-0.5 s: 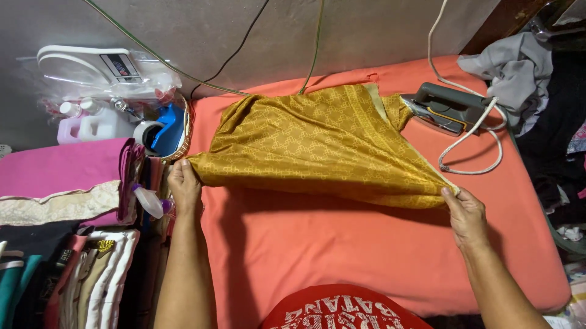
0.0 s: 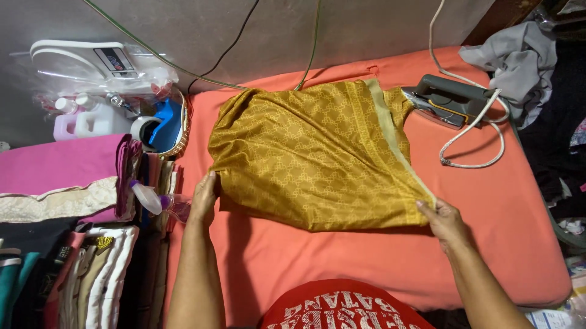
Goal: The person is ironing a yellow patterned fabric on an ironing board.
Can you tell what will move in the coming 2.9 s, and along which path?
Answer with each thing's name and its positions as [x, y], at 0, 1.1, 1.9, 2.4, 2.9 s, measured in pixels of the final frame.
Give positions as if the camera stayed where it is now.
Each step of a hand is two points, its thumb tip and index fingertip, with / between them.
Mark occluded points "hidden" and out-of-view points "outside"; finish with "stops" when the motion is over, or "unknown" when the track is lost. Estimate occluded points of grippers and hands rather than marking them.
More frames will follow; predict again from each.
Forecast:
yellow patterned fabric: [316, 157] [313, 150] [309, 139] [288, 74] outside
left hand: [215, 174]/[223, 178] [221, 193]/[225, 195] [208, 167]/[208, 168] outside outside
right hand: [414, 206]/[413, 207] [437, 190]/[437, 184] [413, 157]/[409, 156] outside outside

